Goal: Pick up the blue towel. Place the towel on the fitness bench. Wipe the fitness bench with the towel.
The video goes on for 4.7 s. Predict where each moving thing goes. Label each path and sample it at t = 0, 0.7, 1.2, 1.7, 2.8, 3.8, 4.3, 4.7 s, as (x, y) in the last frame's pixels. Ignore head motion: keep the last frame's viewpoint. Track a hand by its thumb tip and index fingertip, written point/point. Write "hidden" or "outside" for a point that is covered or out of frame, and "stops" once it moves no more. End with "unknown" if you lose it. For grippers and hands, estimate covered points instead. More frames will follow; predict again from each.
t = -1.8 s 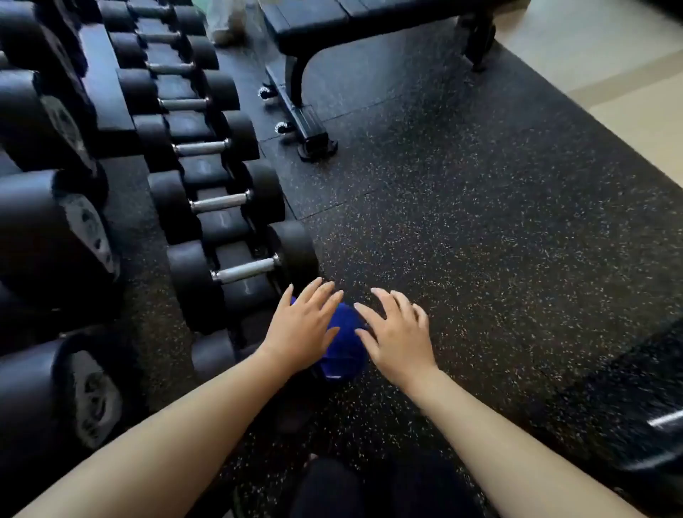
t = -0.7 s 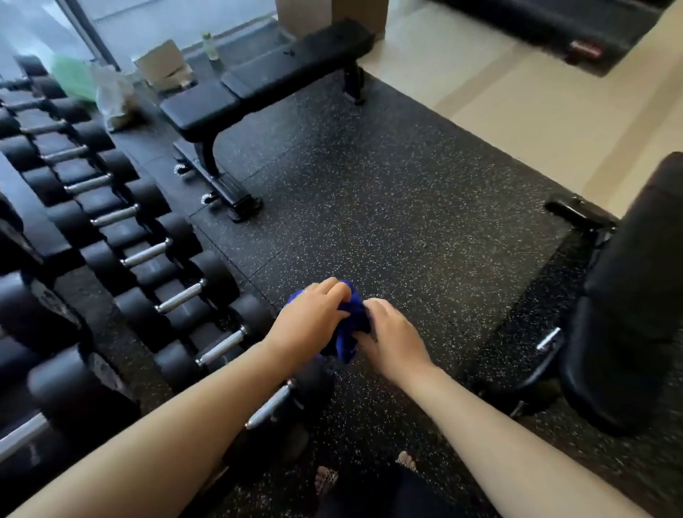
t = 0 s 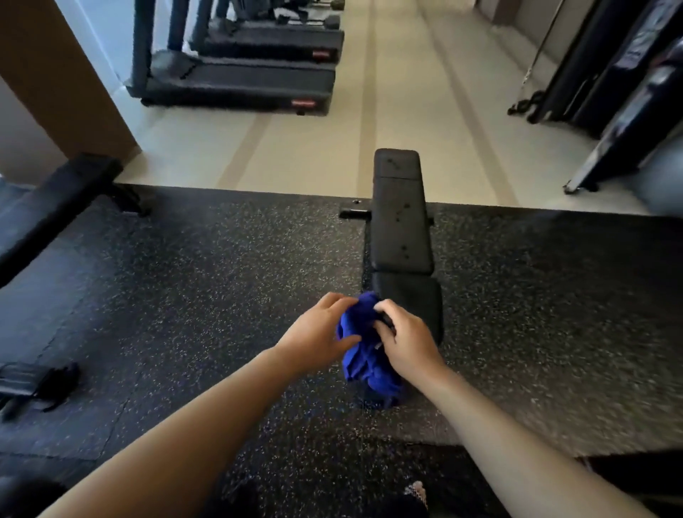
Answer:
blue towel: (367, 348) (564, 251) (590, 199) (573, 129) (478, 85) (412, 160) (405, 157) (407, 159)
left hand: (359, 335)/(357, 295) (550, 232)/(567, 223) (578, 168)/(596, 171) (570, 97)/(588, 97) (465, 76)/(467, 74) (416, 166)/(410, 165) (403, 159)/(395, 156) (404, 163)/(399, 159)
right hand: (377, 321)/(372, 312) (581, 250)/(578, 241) (610, 178)/(607, 178) (582, 125)/(579, 122) (483, 88)/(481, 90) (413, 162)/(407, 160) (400, 160)/(397, 151) (407, 161)/(402, 158)

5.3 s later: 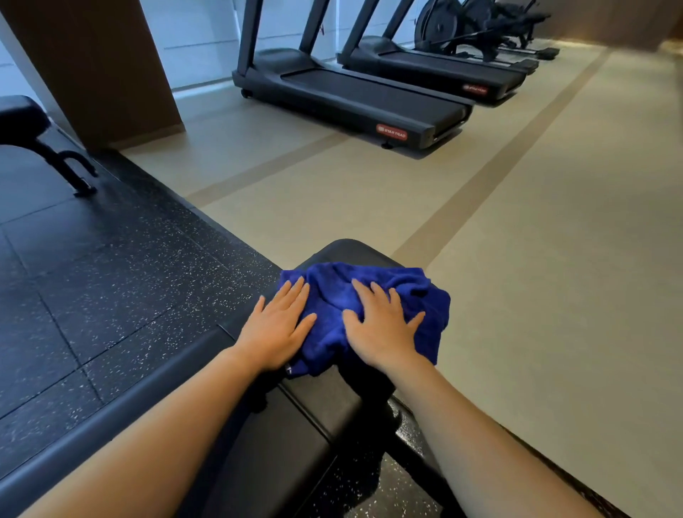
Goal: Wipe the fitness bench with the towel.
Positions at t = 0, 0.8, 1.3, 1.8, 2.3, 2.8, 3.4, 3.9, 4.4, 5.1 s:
blue towel: (350, 315) (356, 270) (369, 296) (371, 277) (380, 306) (375, 288) (350, 330) (346, 320) (348, 299) (353, 299)
left hand: (311, 314)/(306, 282) (339, 262)/(337, 238) (349, 290)/(342, 264) (352, 269)/(350, 245) (359, 307)/(359, 276) (363, 285)/(360, 251) (302, 331)/(308, 304) (325, 307)/(319, 281) (329, 287)/(323, 263) (336, 283)/(335, 259)
right hand: (350, 307)/(356, 283) (346, 255)/(342, 259) (354, 286)/(356, 273) (357, 264)/(355, 263) (363, 298)/(367, 283) (364, 272)/(368, 257) (320, 322)/(326, 299) (336, 303)/(338, 284) (339, 283)/(340, 267) (346, 279)/(344, 265)

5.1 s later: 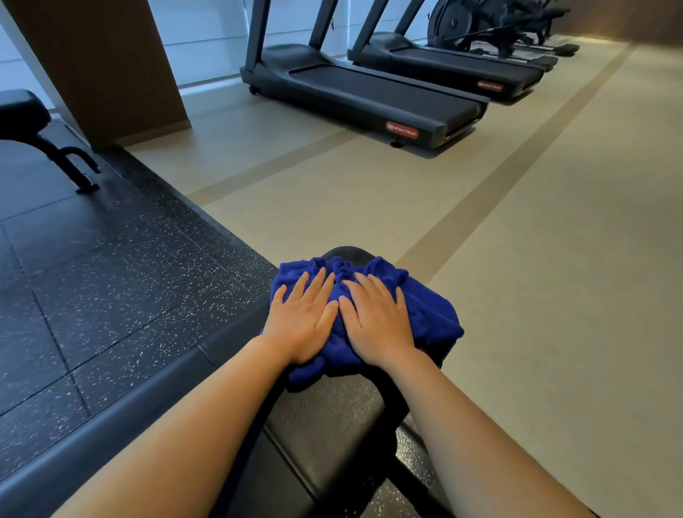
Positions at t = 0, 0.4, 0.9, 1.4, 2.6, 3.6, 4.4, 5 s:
blue towel: (352, 317) (354, 305) (310, 408) (308, 365) (338, 298) (295, 396) (300, 346) (225, 444)
left hand: (332, 299)/(332, 270) (336, 289)/(334, 261) (294, 412)/(276, 359) (283, 355)/(276, 313) (319, 277)/(318, 251) (261, 404)/(244, 353) (278, 337)/(264, 303) (187, 453)/(167, 394)
right hand: (344, 295)/(343, 277) (347, 286)/(346, 269) (295, 398)/(292, 363) (292, 339)/(294, 313) (333, 265)/(332, 254) (268, 381)/(262, 351) (291, 324)/(287, 302) (201, 446)/(195, 395)

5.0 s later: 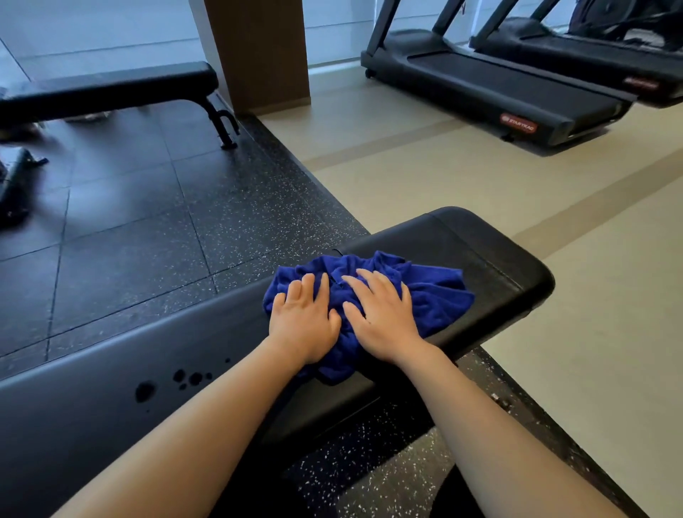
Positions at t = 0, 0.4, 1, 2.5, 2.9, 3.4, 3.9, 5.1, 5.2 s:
blue towel: (357, 308) (345, 292) (347, 292) (301, 370) (258, 355) (267, 354) (273, 323) (238, 377) (239, 367)
left hand: (334, 305)/(323, 268) (327, 281)/(321, 250) (323, 287)/(317, 257) (288, 371)/(285, 324) (239, 348)/(238, 307) (244, 344)/(250, 304) (251, 312)/(253, 279) (213, 377)/(204, 338) (212, 367)/(205, 328)
right hand: (346, 300)/(343, 271) (335, 271)/(333, 252) (331, 276)/(334, 260) (295, 358)/(306, 325) (248, 333)/(257, 306) (251, 333)/(264, 306) (260, 298)/(270, 278) (214, 377)/(225, 333) (215, 363)/(223, 323)

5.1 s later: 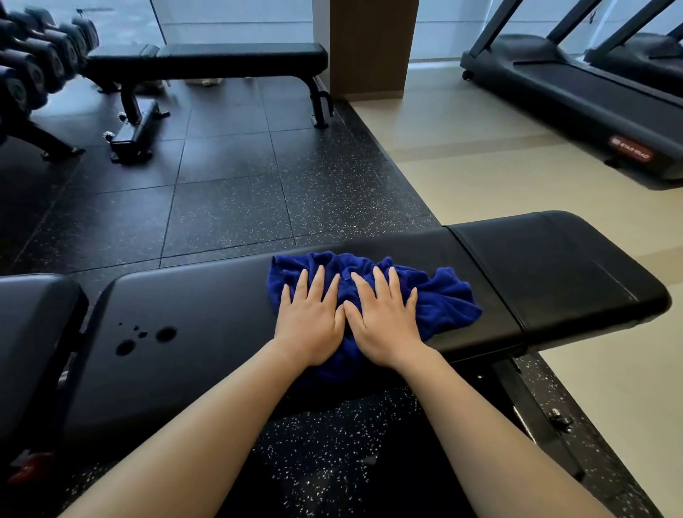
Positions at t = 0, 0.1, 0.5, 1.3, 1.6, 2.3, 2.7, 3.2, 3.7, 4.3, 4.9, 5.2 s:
blue towel: (361, 308) (360, 301) (361, 281) (355, 280) (352, 286) (231, 362) (230, 345) (256, 291) (237, 301) (216, 307) (191, 332) (183, 343)
left hand: (342, 301)/(335, 270) (341, 294)/(335, 264) (342, 274)/(337, 246) (336, 277)/(331, 248) (333, 288)/(329, 256) (209, 367)/(217, 319) (213, 340)/(221, 298) (236, 279)/(241, 249) (213, 302)/(217, 268) (192, 304)/(191, 269) (168, 337)/(164, 295) (161, 342)/(159, 298)
right hand: (347, 300)/(354, 269) (347, 290)/(352, 262) (348, 268)/(353, 248) (347, 270)/(345, 247) (349, 276)/(347, 256) (222, 357)/(234, 324) (222, 333)/(234, 302) (244, 274)/(254, 251) (228, 292)/(238, 269) (201, 292)/(209, 271) (173, 325)/(184, 300) (162, 331)/(175, 304)

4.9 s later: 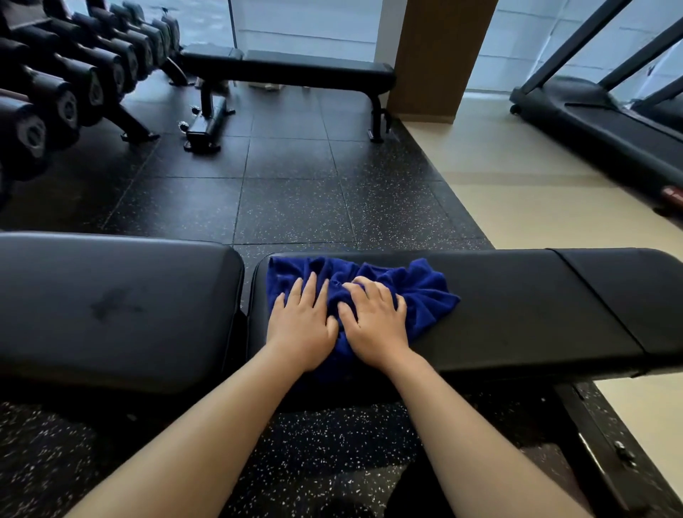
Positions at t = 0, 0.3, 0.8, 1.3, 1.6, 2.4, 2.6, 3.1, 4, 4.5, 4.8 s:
blue towel: (350, 310) (343, 318) (334, 284) (331, 301) (327, 337) (333, 321) (334, 328) (334, 311) (204, 322) (199, 289) (197, 279)
left hand: (333, 311)/(324, 274) (327, 314)/(320, 277) (317, 276)/(312, 246) (312, 303)/(308, 270) (308, 342)/(305, 300) (315, 318)/(308, 285) (318, 330)/(311, 292) (316, 307)/(312, 279) (164, 286)/(174, 261) (184, 280)/(181, 244) (184, 276)/(183, 243)
right hand: (341, 301)/(342, 281) (333, 304)/(334, 283) (325, 267)/(325, 250) (321, 293)/(323, 272) (316, 338)/(320, 309) (320, 314)/(324, 287) (325, 339)/(327, 298) (317, 305)/(323, 272) (200, 306)/(208, 270) (193, 286)/(202, 249) (197, 282)/(205, 253)

